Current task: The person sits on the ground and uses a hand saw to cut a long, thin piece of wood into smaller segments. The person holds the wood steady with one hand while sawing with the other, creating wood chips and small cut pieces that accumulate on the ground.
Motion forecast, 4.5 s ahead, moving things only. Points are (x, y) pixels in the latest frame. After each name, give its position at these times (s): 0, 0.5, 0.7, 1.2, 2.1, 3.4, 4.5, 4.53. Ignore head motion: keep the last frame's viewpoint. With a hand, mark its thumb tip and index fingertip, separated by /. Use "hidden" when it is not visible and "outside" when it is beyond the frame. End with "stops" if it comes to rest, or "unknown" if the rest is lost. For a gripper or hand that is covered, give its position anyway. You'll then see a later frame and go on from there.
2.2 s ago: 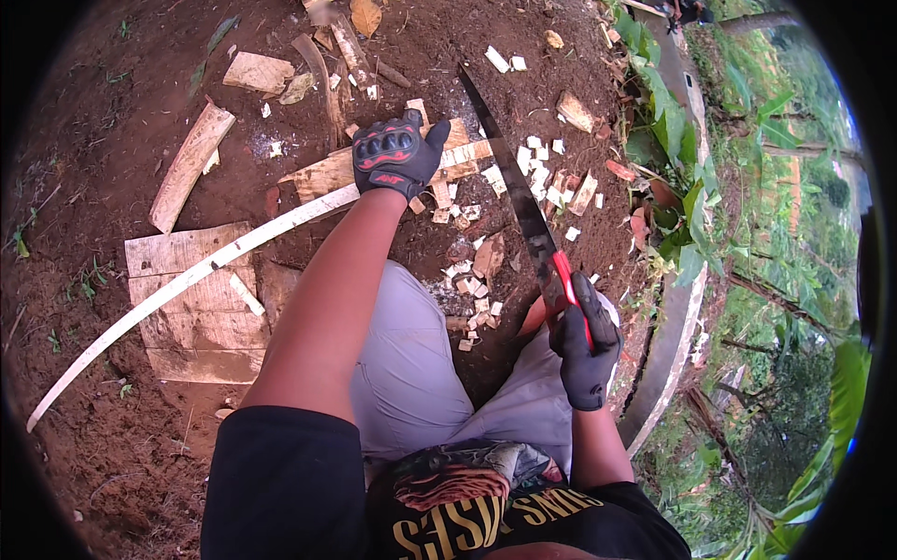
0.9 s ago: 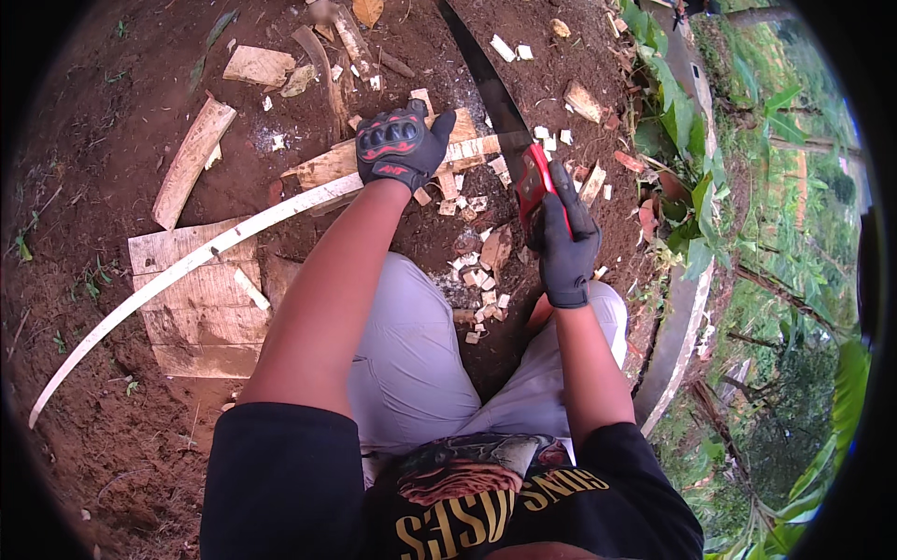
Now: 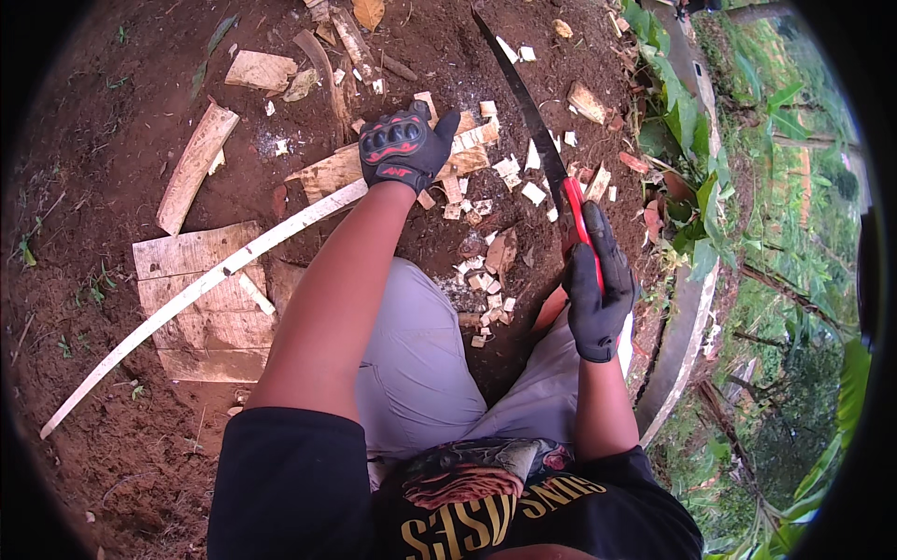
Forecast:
red-handled hand saw: (549, 154) (490, 122) (514, 175) (476, 80) (522, 196) (527, 209) (511, 173) (519, 195)
right hand: (577, 247)/(584, 209) (523, 205)/(526, 168) (554, 279)/(558, 243) (520, 170)/(524, 136) (552, 291)/(555, 260) (567, 307)/(571, 267) (549, 279)/(554, 241) (557, 302)/(562, 263)

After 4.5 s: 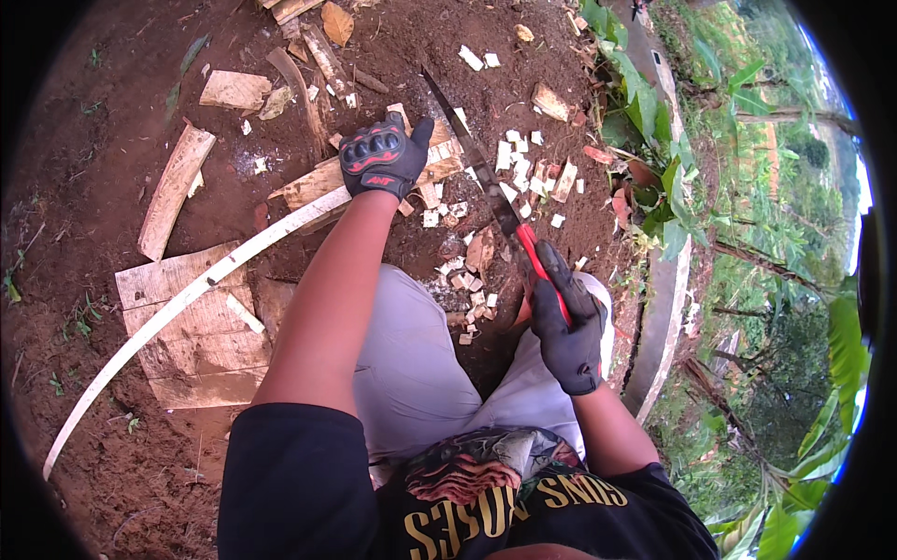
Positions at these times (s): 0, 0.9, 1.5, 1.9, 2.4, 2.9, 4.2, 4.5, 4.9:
red-handled hand saw: (496, 196) (466, 116) (467, 117) (506, 215) (509, 228) (484, 179) (448, 108) (449, 101) (447, 99)
long thin wood strip: (221, 269) (228, 262) (227, 264) (223, 267) (220, 263) (219, 263) (218, 267) (195, 286) (201, 280)
right hand: (540, 291)/(541, 255) (504, 192)/(504, 161) (506, 191)/(506, 160) (549, 314)/(549, 273) (546, 319)/(548, 283) (516, 263)/(519, 232) (461, 176)/(468, 137) (469, 174)/(477, 137) (461, 167)/(474, 131)

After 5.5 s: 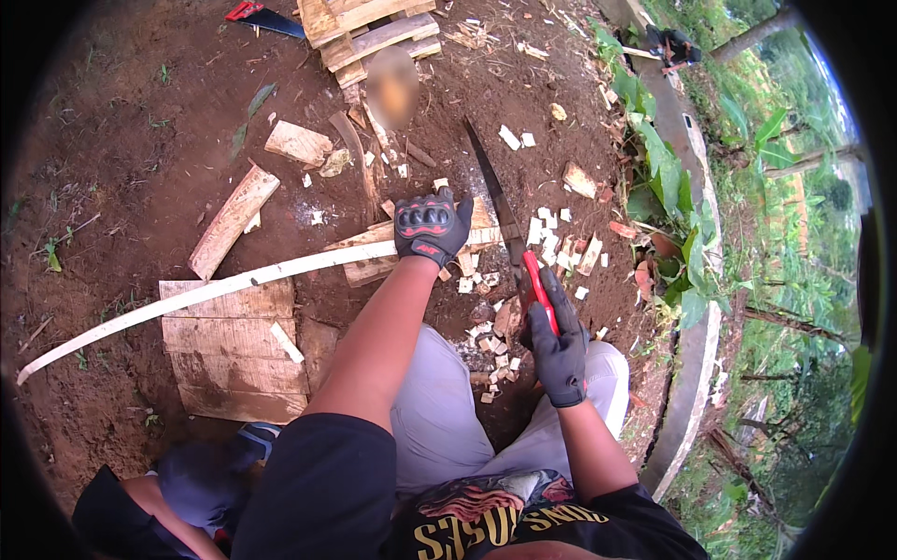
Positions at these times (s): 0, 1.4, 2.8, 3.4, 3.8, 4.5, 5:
red-handled hand saw: (510, 231) (532, 301) (500, 171) (499, 168) (530, 284) (520, 278) (506, 257)
long thin wood strip: (280, 270) (266, 279) stops
right hand: (533, 309)/(546, 273) (555, 399)/(562, 364) (520, 233)/(529, 205) (528, 234)/(530, 210) (554, 368)/(556, 338) (543, 361)/(544, 330) (523, 335)/(526, 304)

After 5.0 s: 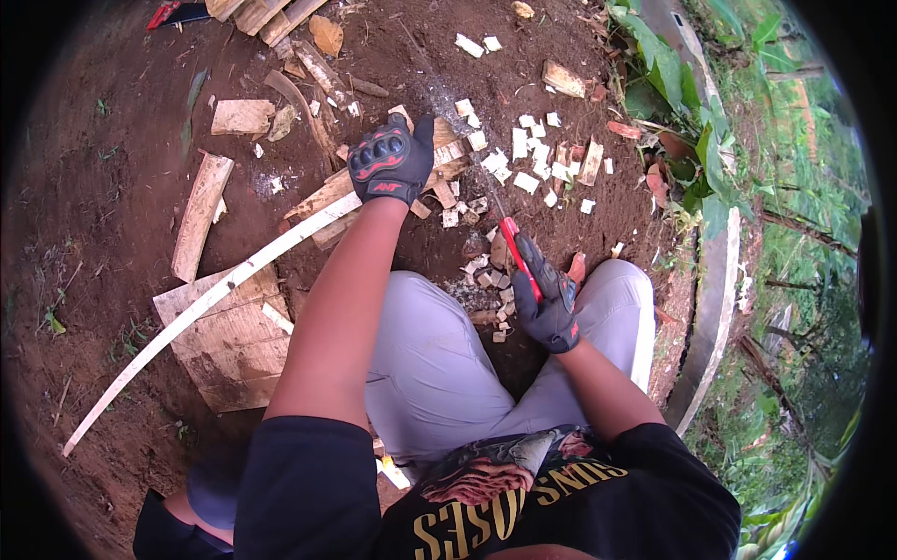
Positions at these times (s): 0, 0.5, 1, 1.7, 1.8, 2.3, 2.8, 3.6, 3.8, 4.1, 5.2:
red-handled hand saw: (486, 182) (477, 134) (543, 235) (521, 223) (545, 253) (492, 153) (539, 216) (529, 201) (532, 192) (519, 197) (503, 200)
long thin wood strip: (241, 273) (250, 286) (249, 276) (250, 280) (250, 279) (252, 280) (238, 296) (237, 295) (234, 296) (224, 301) (216, 316)
left hand: (428, 124)/(396, 129) (429, 120)/(398, 129) (433, 120)/(406, 130) (435, 115)/(402, 124) (434, 113)/(402, 122) (442, 125)/(412, 132) (437, 118)/(420, 132) (441, 113)/(423, 123) stops
right hand: (521, 271)/(519, 233) (533, 207)/(529, 166) (602, 342)/(600, 294) (559, 329)/(565, 291) (583, 356)/(590, 316) (532, 237)/(535, 199) (598, 325)/(627, 268) (587, 292)/(596, 247) (596, 273)/(602, 231) (593, 285)/(601, 241) (568, 299)/(584, 242)

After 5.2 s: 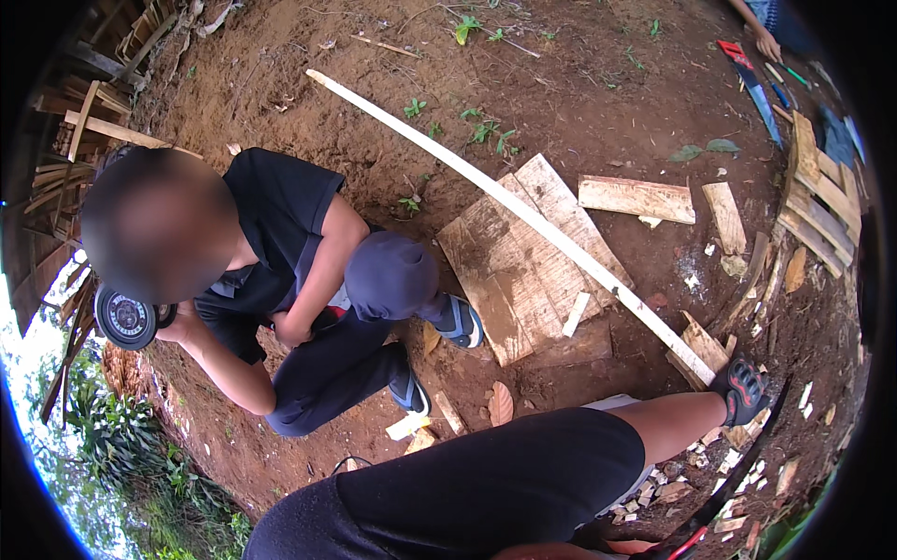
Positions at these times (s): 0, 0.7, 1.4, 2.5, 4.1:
red-handled hand saw: (730, 486) (747, 462) (753, 452) stops
long thin wood strip: (547, 231) (552, 229) (549, 230) (566, 229) (566, 233)
right hand: (669, 555)/(707, 546) (694, 524)/(719, 519) (727, 495)/(744, 488) (741, 504)/(762, 496) (717, 501)/(747, 493)

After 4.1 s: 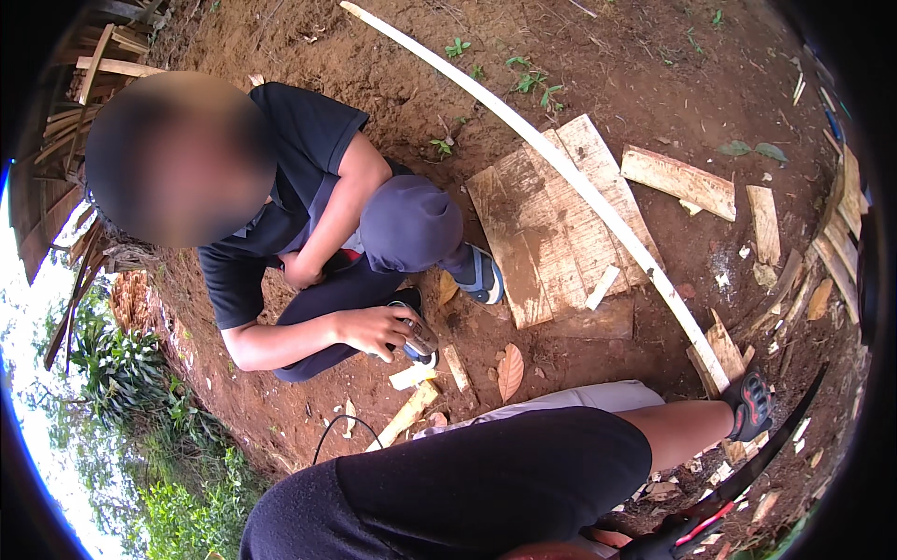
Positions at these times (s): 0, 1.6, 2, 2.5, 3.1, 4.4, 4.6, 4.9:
red-handled hand saw: (750, 473) (741, 476) (751, 473) (754, 471) (725, 489) (679, 545) outside outside
long thin wood strip: (596, 200) (651, 263) (649, 262) (646, 262) (645, 261) (655, 255) (652, 243) (652, 202)
left hand: (762, 421)/(757, 411) (761, 420)/(754, 390) (762, 416)/(752, 393) (763, 417)/(753, 395) (760, 420)/(749, 400) (756, 444)/(767, 416) (740, 433)/(755, 425) (742, 406)/(745, 397)
right hand: (703, 513)/(731, 511) (683, 519)/(705, 519) (701, 513)/(721, 513) (704, 516)/(724, 513) (663, 539)/(683, 536) outside outside outside

